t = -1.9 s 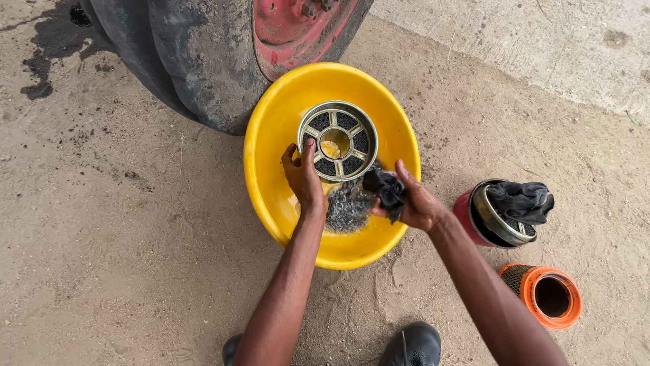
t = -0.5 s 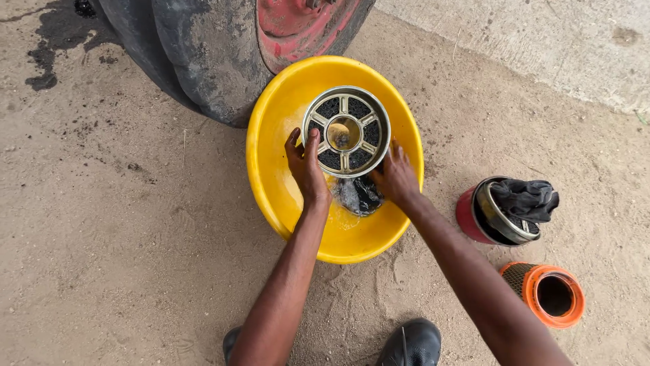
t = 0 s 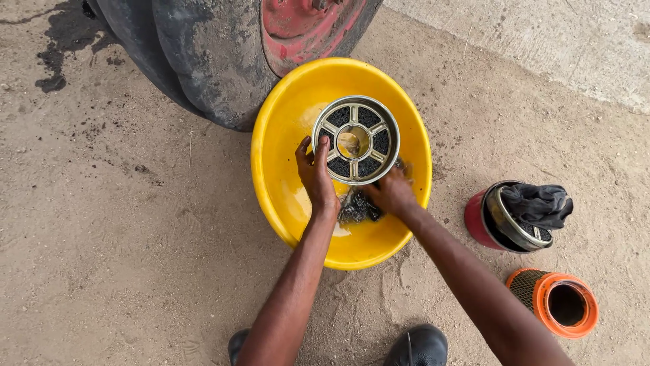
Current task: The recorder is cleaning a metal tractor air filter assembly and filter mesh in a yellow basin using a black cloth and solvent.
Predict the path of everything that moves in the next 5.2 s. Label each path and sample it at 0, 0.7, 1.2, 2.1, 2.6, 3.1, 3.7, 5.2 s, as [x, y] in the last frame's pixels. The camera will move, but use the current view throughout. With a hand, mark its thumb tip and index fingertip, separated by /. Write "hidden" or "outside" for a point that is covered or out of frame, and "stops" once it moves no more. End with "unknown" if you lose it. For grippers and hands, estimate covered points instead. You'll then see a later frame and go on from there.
round metal air filter with mesh: [355, 140] [351, 140] [356, 136] [351, 144] [353, 143] [361, 146] [369, 161] [357, 143]
wet black cloth: [366, 204] [370, 175] [370, 191] [370, 206] [373, 201] [366, 137] hidden [422, 181]
left hand: [324, 141]/[308, 138] [323, 142]/[314, 142] [327, 143]/[318, 140] [324, 139]/[306, 142] [322, 138]/[305, 144] [334, 137]/[332, 133] [340, 140]/[336, 134] [322, 137]/[318, 142]
right hand: [362, 186]/[367, 168] [351, 169]/[343, 155] [351, 164]/[345, 155] [380, 196]/[369, 176] [371, 187]/[371, 186] [366, 145]/[351, 136] [352, 125]/[349, 131] [426, 152]/[413, 153]

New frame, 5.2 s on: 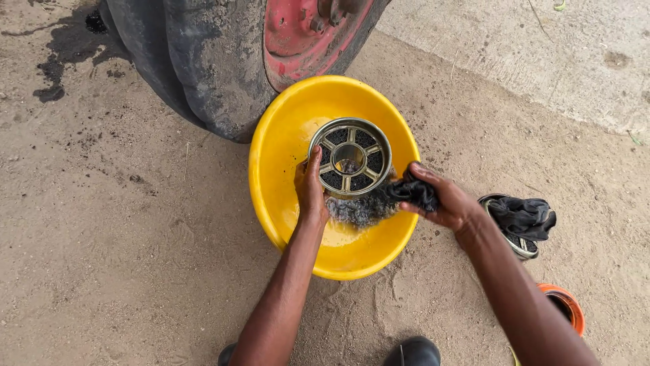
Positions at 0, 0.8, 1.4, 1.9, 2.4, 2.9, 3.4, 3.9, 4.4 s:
round metal air filter with mesh: [349, 157] [360, 164] [356, 167] [374, 176] [376, 183] [368, 182] [353, 159] [348, 154] [357, 164]
wet black cloth: [412, 193] [354, 121] hidden hidden hidden hidden [363, 217] [368, 209] [356, 152]
left hand: [316, 151]/[312, 155] [331, 153]/[324, 156] [331, 153]/[321, 155] [349, 156]/[340, 151] [355, 160]/[343, 155] [347, 161]/[332, 158] [322, 148]/[318, 148] [318, 146]/[309, 147] [329, 152]/[323, 150]
right hand: [415, 165]/[403, 166] [365, 119]/[358, 123] [400, 140]/[399, 138] [369, 136]/[368, 134] [407, 99]/[408, 108] [429, 125]/[433, 131] [364, 212]/[353, 196] [368, 197]/[362, 193] [348, 157]/[341, 155]

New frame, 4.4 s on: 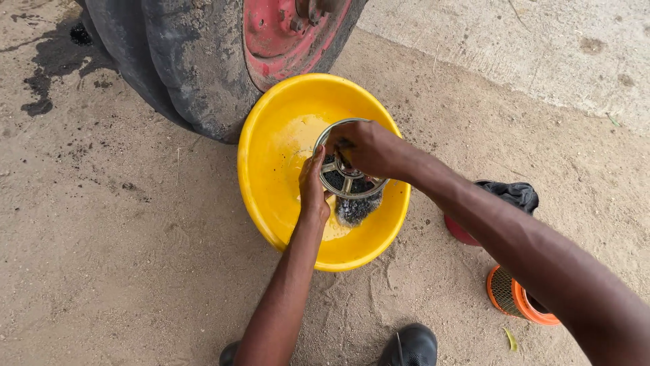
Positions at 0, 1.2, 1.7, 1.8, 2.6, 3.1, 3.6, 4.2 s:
wet black cloth: [345, 147] [357, 217] [360, 213] [379, 201] [341, 128] [354, 177] [363, 208] [411, 178]
left hand: [320, 150]/[315, 149] [309, 147]/[304, 149] [307, 147]/[305, 149] [307, 147]/[300, 151] [325, 151]/[316, 155] [322, 152]/[313, 158] [315, 149]/[309, 156] [315, 148]/[306, 156]
right hand: [339, 154]/[331, 151] [358, 205]/[356, 193] [360, 212]/[365, 197] [377, 192]/[368, 190] [351, 130]/[334, 119] [376, 176]/[369, 160] [360, 183]/[363, 179] [398, 158]/[389, 159]

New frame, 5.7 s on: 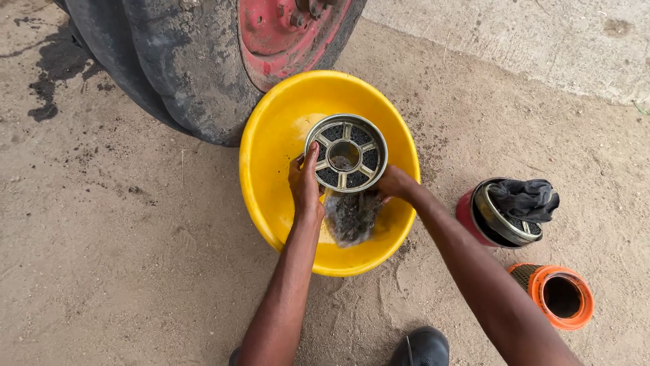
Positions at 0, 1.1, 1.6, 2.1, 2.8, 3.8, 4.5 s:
wet black cloth: [368, 200] [362, 132] [391, 148] [365, 211] [389, 180] [387, 144] [372, 200]
left hand: [314, 146]/[309, 148] [314, 144]/[304, 149] [306, 143]/[297, 143] [308, 140]/[298, 135] [306, 142]/[297, 141] [304, 144]/[300, 145] [305, 144]/[296, 141]
right hand: [368, 198]/[361, 183] [372, 145]/[360, 138] [393, 144]/[396, 151] [361, 212]/[358, 200] [375, 173]/[370, 168] [389, 141]/[384, 146] [368, 176]/[373, 151]

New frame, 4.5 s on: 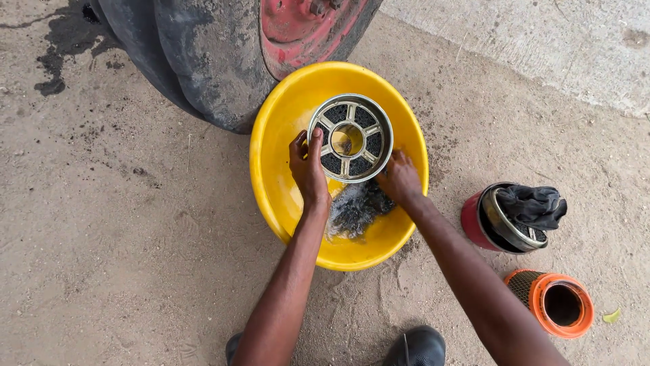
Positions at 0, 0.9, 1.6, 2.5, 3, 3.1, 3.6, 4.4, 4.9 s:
round metal air filter with mesh: [349, 138] [355, 139] [346, 136] [354, 136] [335, 146] [338, 148] [353, 149] stops
wet black cloth: [377, 195] [353, 153] [405, 143] [370, 189] [359, 203] [370, 203] [390, 201] [381, 167] [370, 129]
left hand: [316, 133]/[305, 131] [326, 135]/[322, 137] [311, 139]/[309, 141] [320, 137]/[321, 125] [290, 160]/[308, 140] [295, 159]/[314, 139] [315, 153]/[332, 139] [320, 152]/[337, 135] [309, 146]/[337, 133]
right hand: [374, 171]/[381, 147] [348, 162]/[347, 157] [400, 127]/[397, 134] [399, 126]/[398, 119] [362, 207]/[359, 186] [364, 196]/[364, 180] [390, 186]/[380, 186] [338, 156]/[320, 137] [371, 129]/[368, 139]

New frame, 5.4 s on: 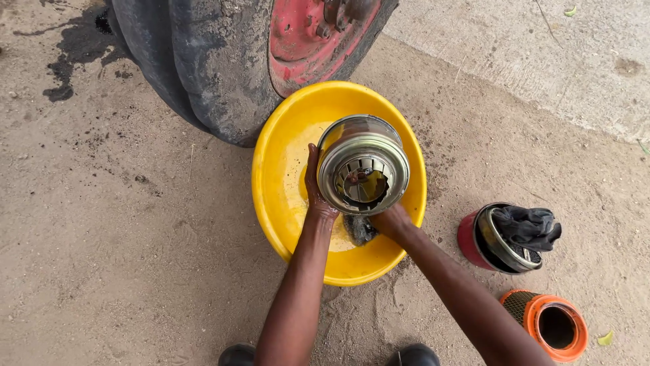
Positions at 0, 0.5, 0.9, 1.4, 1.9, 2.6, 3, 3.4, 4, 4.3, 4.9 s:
round metal air filter with mesh: [363, 167] [360, 160] [357, 155] [358, 158] [360, 161] [359, 170] [358, 166] [368, 173] [372, 180] [372, 176] [352, 166]
wet black cloth: [366, 228] [383, 210] [431, 198] [372, 169] [431, 143] [361, 230] [402, 209] [376, 150] [347, 135] [408, 114] [385, 206]
left hand: [309, 149]/[342, 144] [303, 151]/[328, 140] [301, 154]/[323, 139] [303, 157]/[330, 142] [305, 159]/[329, 145] [310, 167]/[336, 153] [315, 170]/[335, 154] [327, 173]/[347, 159] [332, 175]/[352, 161] [327, 176]/[348, 163] [306, 173]/[326, 157]
right hand: [368, 207]/[364, 197] [361, 222]/[360, 202] [438, 164]/[415, 172] [386, 187]/[379, 183] [428, 139]/[422, 138] [367, 207]/[368, 204] [404, 197]/[394, 196] [373, 159]/[365, 145] [367, 155]/[351, 139] [413, 116]/[407, 119] [393, 196]/[381, 193]

